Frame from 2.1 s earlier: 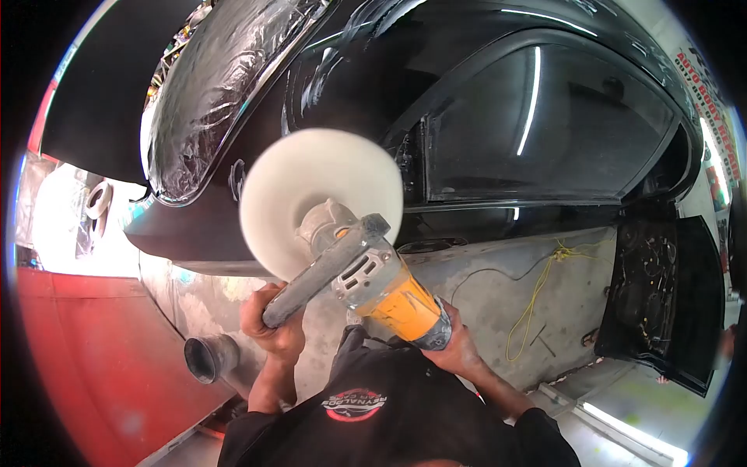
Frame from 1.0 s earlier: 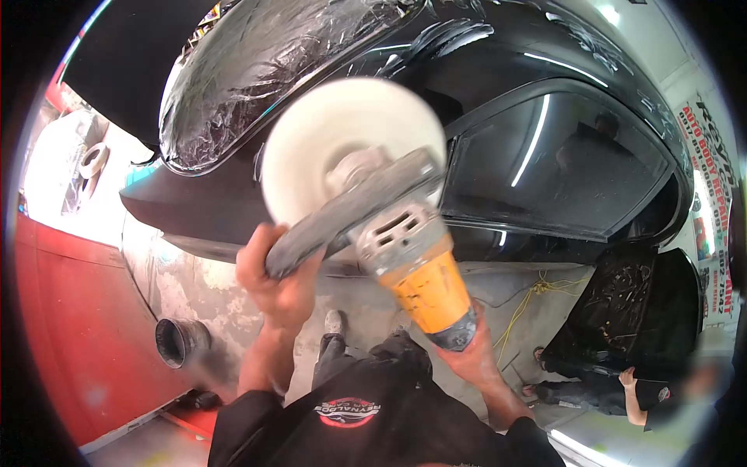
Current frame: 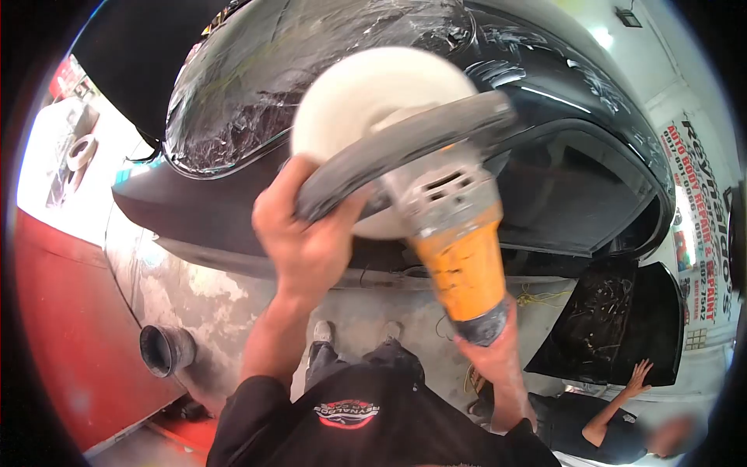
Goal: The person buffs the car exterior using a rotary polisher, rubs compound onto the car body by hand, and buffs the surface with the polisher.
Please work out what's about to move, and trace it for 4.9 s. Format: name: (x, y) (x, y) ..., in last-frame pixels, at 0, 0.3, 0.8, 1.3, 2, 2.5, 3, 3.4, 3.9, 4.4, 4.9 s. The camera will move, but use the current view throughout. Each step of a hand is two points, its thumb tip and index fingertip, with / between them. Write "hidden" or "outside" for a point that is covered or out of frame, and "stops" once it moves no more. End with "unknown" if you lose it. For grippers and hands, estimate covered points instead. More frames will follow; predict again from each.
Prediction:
orange rotary polisher with white pad: (434, 187) (449, 187) (367, 220) (393, 194) (521, 167) (385, 239) (585, 188) (655, 214) (624, 200) (640, 194) (679, 232)
left hand: (359, 182)/(336, 191) (380, 184)/(355, 187) (279, 233)/(274, 240) (312, 210)/(293, 210) (489, 133)/(480, 109) (324, 268)/(304, 269) (596, 152)/(584, 141) (679, 189)/(679, 180) (646, 202)/(650, 185) (665, 172)/(662, 159) (700, 213)/(700, 199)
right hand: (454, 337)/(485, 289) (461, 339)/(493, 295) (432, 349)/(457, 296) (452, 338)/(483, 280) (495, 324)/(529, 281) (440, 348)/(466, 300) (533, 317)/(564, 274) (599, 298)/(616, 271) (575, 308)/(594, 274) (584, 297)/(600, 263) (640, 283)/(644, 265)

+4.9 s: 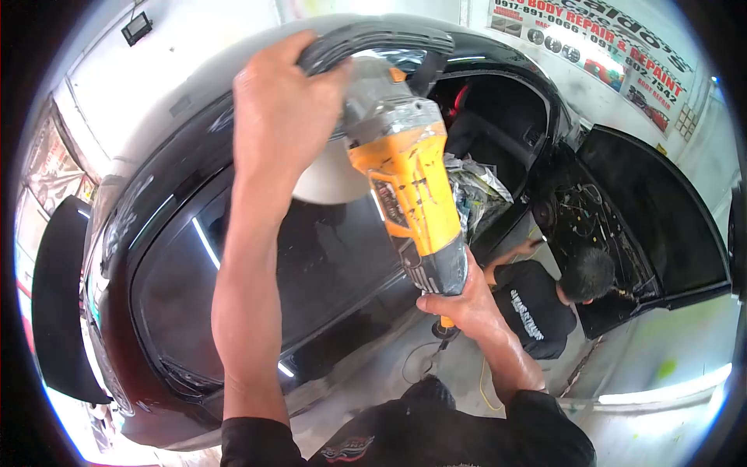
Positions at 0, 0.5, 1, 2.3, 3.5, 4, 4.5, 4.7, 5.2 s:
orange rotary polisher with white pad: (391, 146) (530, 91) (493, 36) hidden (591, 62) (598, 57) (654, 82) (710, 118) hidden
left hand: (346, 61)/(327, 46) (528, 43)/(521, 33) outside unknown
right hand: (421, 299)/(433, 245) (534, 190)/(535, 171) (559, 144)/(546, 117) (510, 321)/(382, 215) (643, 141)/(629, 110) (658, 130)/(640, 97) (686, 158)/(664, 106) (716, 192)/(690, 115) (716, 257)/(696, 127)

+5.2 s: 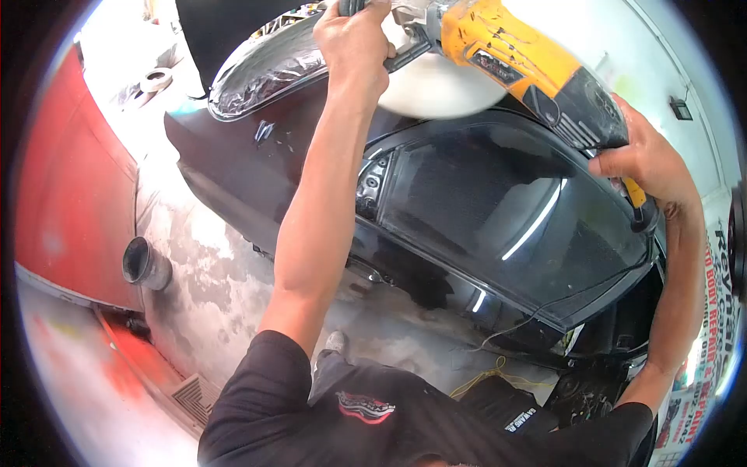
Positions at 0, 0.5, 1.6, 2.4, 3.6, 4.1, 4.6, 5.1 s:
orange rotary polisher with white pad: (481, 49) (647, 198) (479, 127) (671, 293) (648, 213) (681, 310) (712, 279) (724, 305)
left hand: (383, 2)/outside (643, 144)/(637, 142) (385, 70)/(381, 85) (698, 270)/(699, 255) (677, 138)/(666, 116) (706, 275)/(706, 268) (729, 238)/(728, 228) unknown
right hand: (599, 170)/(589, 105) (653, 321)/(670, 274) (519, 259)/(541, 205) (612, 346)/(626, 335) (586, 299)/(603, 270) (638, 343)/(645, 337) (680, 349)/(686, 328) (697, 370)/(706, 332)

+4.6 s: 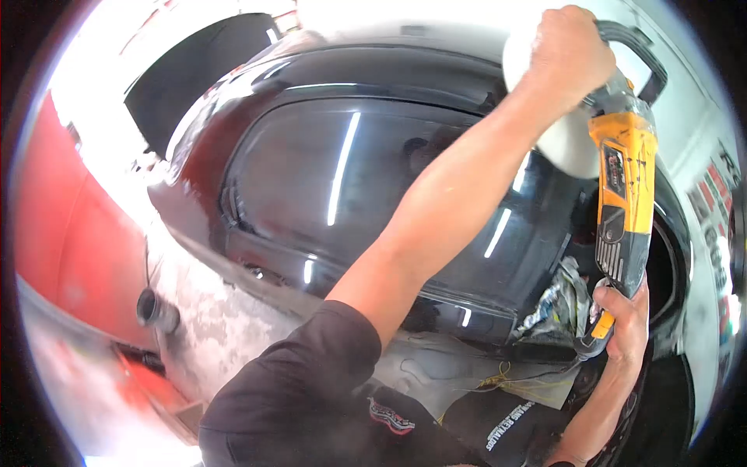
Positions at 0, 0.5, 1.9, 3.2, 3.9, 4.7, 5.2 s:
left hand: (595, 46)/(588, 38) outside unknown
right hand: (600, 295)/(613, 256) (640, 334)/(645, 244) unknown

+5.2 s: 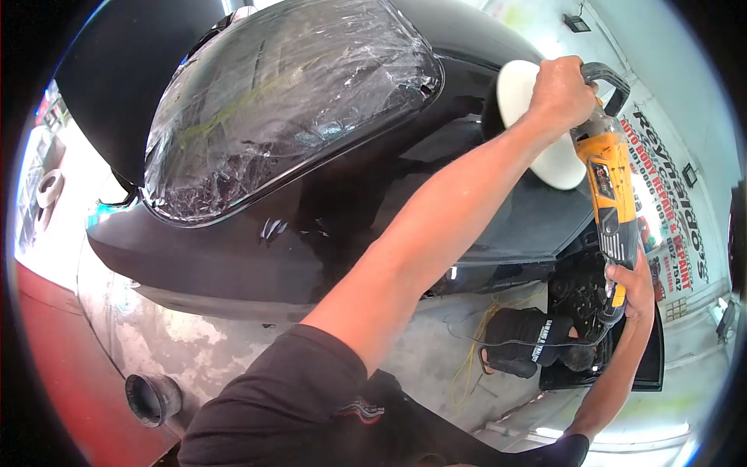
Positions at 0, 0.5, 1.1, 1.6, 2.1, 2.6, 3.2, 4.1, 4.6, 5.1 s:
orange rotary polisher with white pad: (589, 149) (436, 229) (541, 226) (377, 297) (408, 257) (386, 255) (597, 213) (613, 177) (545, 137) (637, 168)
left hand: (591, 89)/(578, 82) (388, 233)/(370, 222) (559, 208)/(557, 193) (349, 317)/(341, 311) (357, 283)/(343, 266) (343, 269)/(318, 260) (622, 180)/(618, 164) (625, 116)/(611, 94) (515, 25)/(485, 18) (644, 101)/(634, 88)
right hand: (609, 270)/(617, 234) (462, 342)/(493, 294) (489, 320)/(511, 296) (396, 371)/(417, 336) (415, 357)/(440, 320) (414, 359)/(438, 315) (548, 287)/(559, 264) (586, 266)/(591, 230) (549, 241)/(546, 195) (631, 232)/(625, 214)

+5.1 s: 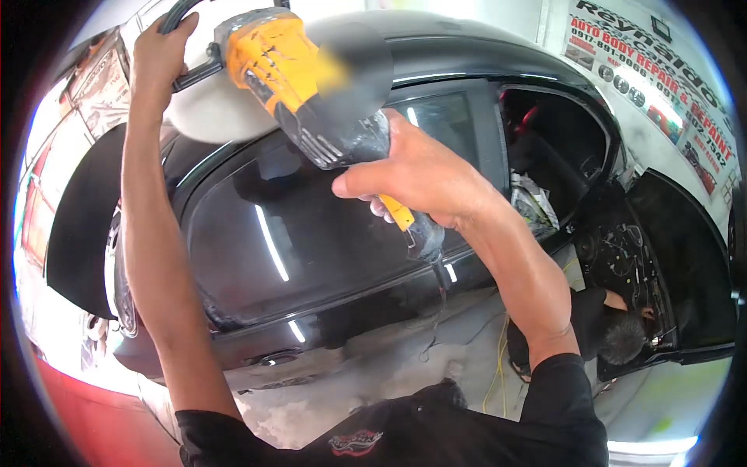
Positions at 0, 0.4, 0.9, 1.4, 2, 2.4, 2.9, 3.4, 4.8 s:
orange rotary polisher with white pad: (274, 72) (549, 65) (559, 83) (255, 151) (199, 206) (511, 84) (624, 99) (588, 38) (582, 21)
left hand: (198, 16)/(188, 27) outside (540, 29)/(528, 20) (135, 178)/(130, 178) (100, 228)/(102, 235) outside (616, 52)/(611, 46) outside outside
right hand: (341, 191)/(352, 152) (573, 157)/(569, 133) (577, 198)/(575, 162) (402, 254)/(385, 171) (340, 279)/(318, 209) (545, 228)/(536, 175) (625, 174)/(624, 159) (634, 116)/(624, 106) (637, 78)/(627, 71)

